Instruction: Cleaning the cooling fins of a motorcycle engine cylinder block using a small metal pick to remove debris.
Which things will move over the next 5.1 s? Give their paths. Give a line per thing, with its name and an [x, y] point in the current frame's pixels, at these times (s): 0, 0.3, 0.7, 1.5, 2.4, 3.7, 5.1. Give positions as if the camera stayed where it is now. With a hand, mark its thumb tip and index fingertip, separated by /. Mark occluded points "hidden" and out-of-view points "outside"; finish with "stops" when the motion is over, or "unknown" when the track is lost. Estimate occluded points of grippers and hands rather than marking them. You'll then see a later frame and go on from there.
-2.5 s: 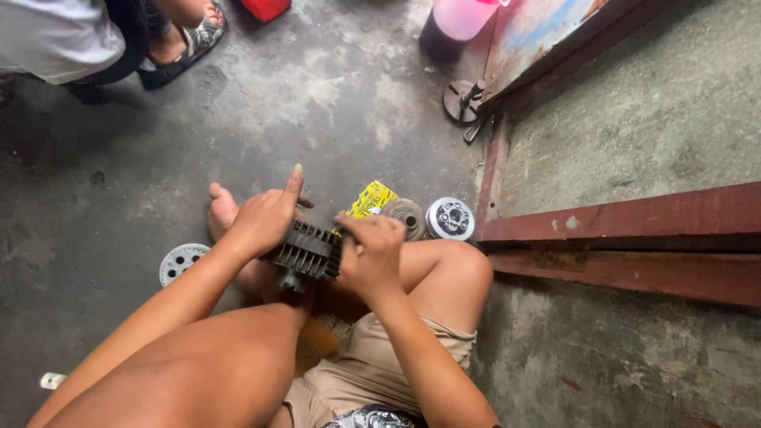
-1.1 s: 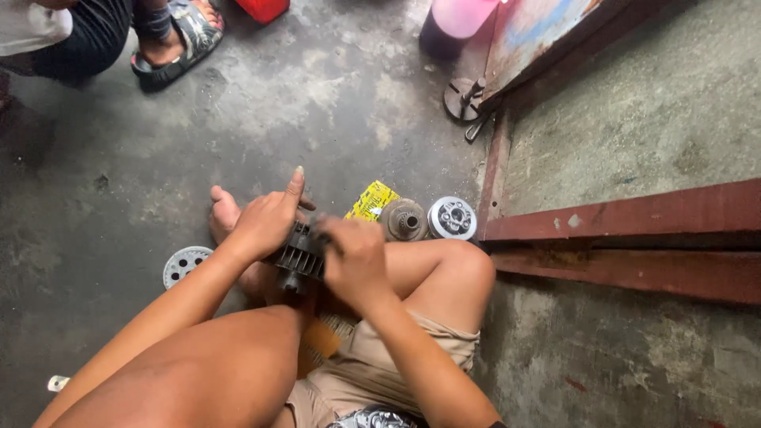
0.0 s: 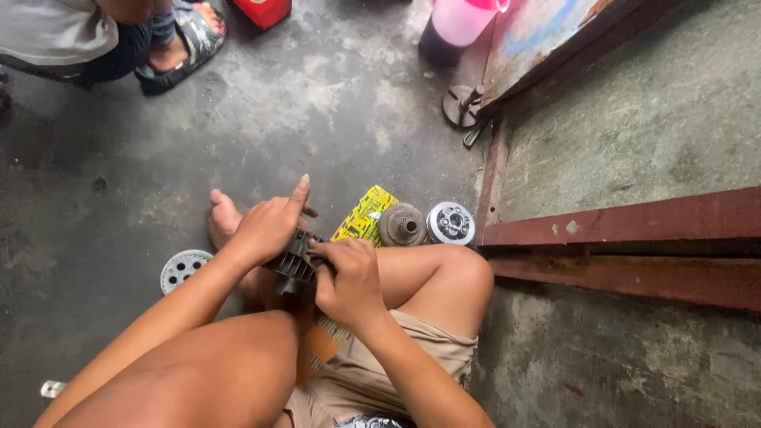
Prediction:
small dark cleaning tool: [315, 254] [313, 230] [307, 252] [327, 249] [302, 243] [291, 253] [287, 265]
right hand: [323, 266]/[312, 255] [323, 246]/[312, 235] [317, 267]/[304, 257] [337, 260]/[324, 250] [312, 263]/[300, 258] [302, 272]/[291, 261] [303, 277]/[290, 279]

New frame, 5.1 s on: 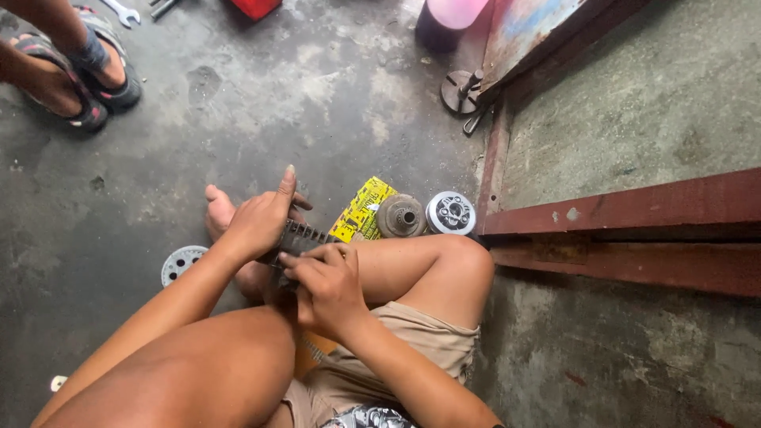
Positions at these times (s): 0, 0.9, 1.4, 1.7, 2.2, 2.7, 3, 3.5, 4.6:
small dark cleaning tool: [283, 264] [296, 246] [292, 235] [284, 264] [289, 241] [321, 228] [292, 233] [317, 246] [308, 234]
right hand: [300, 276]/[287, 279] [311, 259]/[298, 262] [299, 251]/[287, 250] [298, 278]/[289, 278] [298, 253]/[286, 257] [333, 241]/[318, 238] [299, 251]/[286, 236] [331, 259]/[318, 249] [313, 257]/[301, 252]

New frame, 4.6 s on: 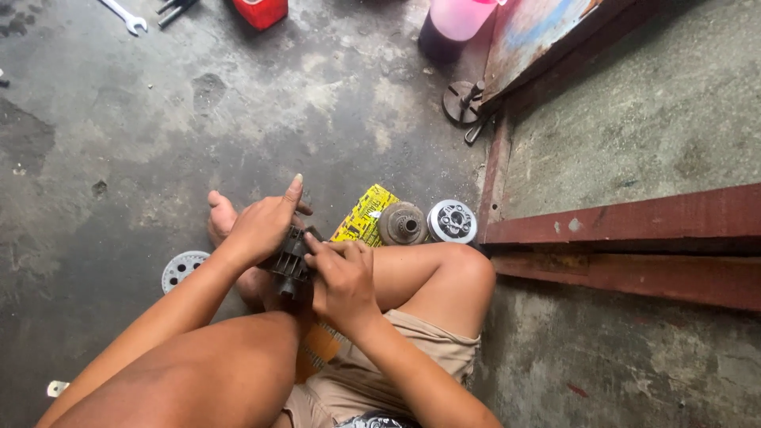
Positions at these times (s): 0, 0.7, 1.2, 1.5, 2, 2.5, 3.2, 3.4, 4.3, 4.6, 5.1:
small dark cleaning tool: [309, 238] [314, 252] [314, 258] [305, 244] [329, 242] [331, 256] [333, 254] [304, 240] [306, 270] [337, 253] [312, 276]
left hand: [296, 182]/[305, 220] [298, 184]/[305, 222] [299, 187]/[304, 221] [304, 191]/[305, 223] [309, 197]/[305, 221] [308, 192]/[305, 219] stops
right hand: [315, 260]/[302, 256] [320, 269]/[314, 274] [324, 270]/[314, 274] [318, 259]/[301, 244] [339, 257]/[324, 253] [343, 271]/[328, 269] [344, 268]/[330, 262] [316, 259]/[297, 239] [322, 283]/[308, 281] [348, 269]/[337, 257] [331, 293]/[315, 286]

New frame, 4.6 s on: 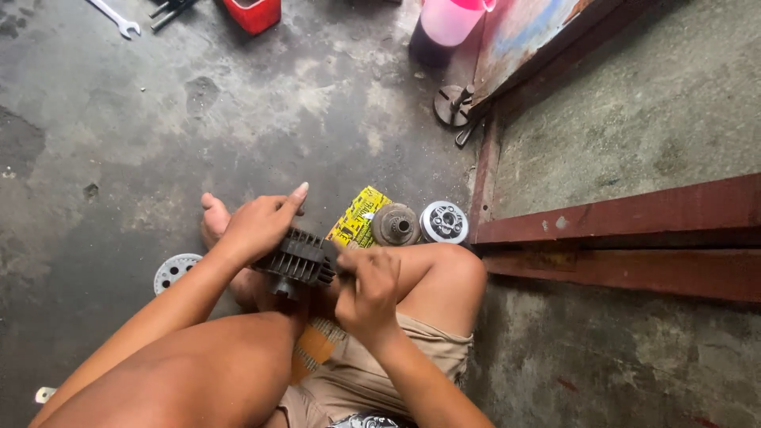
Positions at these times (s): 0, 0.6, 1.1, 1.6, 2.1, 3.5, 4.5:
small dark cleaning tool: [333, 253] [309, 276] [300, 250] [342, 234] [320, 260] [323, 252] [335, 257]
right hand: [344, 268]/[333, 257] [327, 293]/[311, 286] [316, 272]/[301, 269] [349, 261]/[336, 240] [335, 278]/[320, 270] [336, 273]/[325, 262] [345, 266]/[335, 259]

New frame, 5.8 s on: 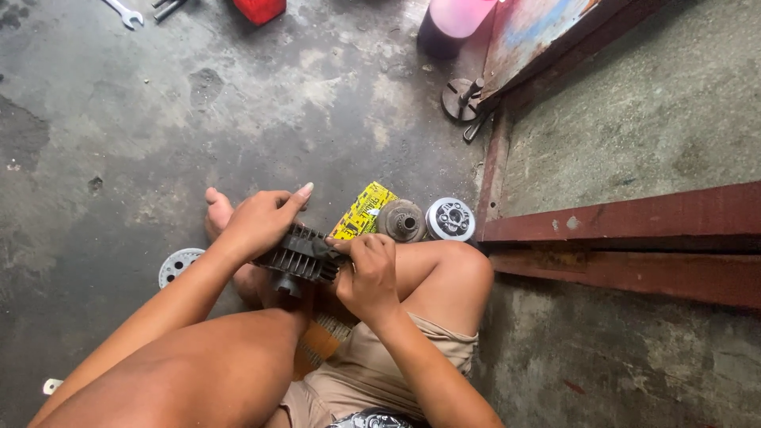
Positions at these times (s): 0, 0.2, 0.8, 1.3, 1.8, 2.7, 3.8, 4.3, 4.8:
dark finned engine cylinder block: [301, 257] [302, 257] [303, 256] [299, 257] [298, 258] [303, 259] [314, 244] [324, 251] [321, 262]
small dark cleaning tool: [334, 247] [336, 246] [336, 244] [329, 249] [315, 243] [340, 250] [362, 229] [363, 255] [363, 247]
left hand: [306, 192]/[301, 213] [307, 191]/[301, 213] [308, 191]/[303, 214] [308, 192]/[301, 215] [314, 201]/[300, 214] [316, 201]/[299, 215] [325, 195]/[305, 213] [336, 211]/[321, 222] [334, 209]/[315, 236]
right hand: [345, 257]/[333, 252] [348, 255]/[336, 251] [348, 252]/[336, 248] [343, 259]/[328, 261] [333, 248]/[317, 251] [359, 250]/[343, 253] [366, 243]/[365, 238] [370, 269]/[363, 256] [358, 244]/[360, 242]

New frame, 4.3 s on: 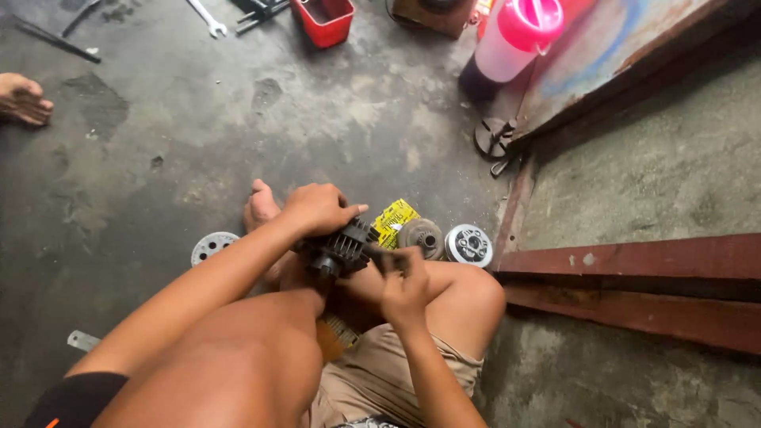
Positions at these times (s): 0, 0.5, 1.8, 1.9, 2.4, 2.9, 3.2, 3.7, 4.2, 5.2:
dark finned engine cylinder block: [341, 246] [339, 256] [329, 250] [323, 248] [325, 237] [316, 233] [320, 240] [312, 239] [315, 244] [315, 249]
small dark cleaning tool: [380, 256] [382, 247] [372, 229] [367, 228] [381, 219] [368, 233] [369, 243] [367, 225] [342, 228] [374, 215]
left hand: [360, 209]/[342, 217] [361, 206]/[336, 230] [353, 199]/[347, 204] [339, 193]/[339, 196] [320, 224]/[304, 194] [312, 203]/[319, 196] [316, 218]/[320, 205] [328, 203]/[326, 204] [336, 209]/[330, 207] [340, 219]/[334, 209]
right hand: [385, 269]/[381, 256] [378, 244]/[380, 243] [364, 231]/[362, 232] [361, 225]/[356, 227] [374, 219]/[367, 218] [361, 236]/[359, 229] [361, 247]/[362, 240] [366, 224]/[368, 218] [345, 238]/[334, 227] [379, 217]/[365, 210]

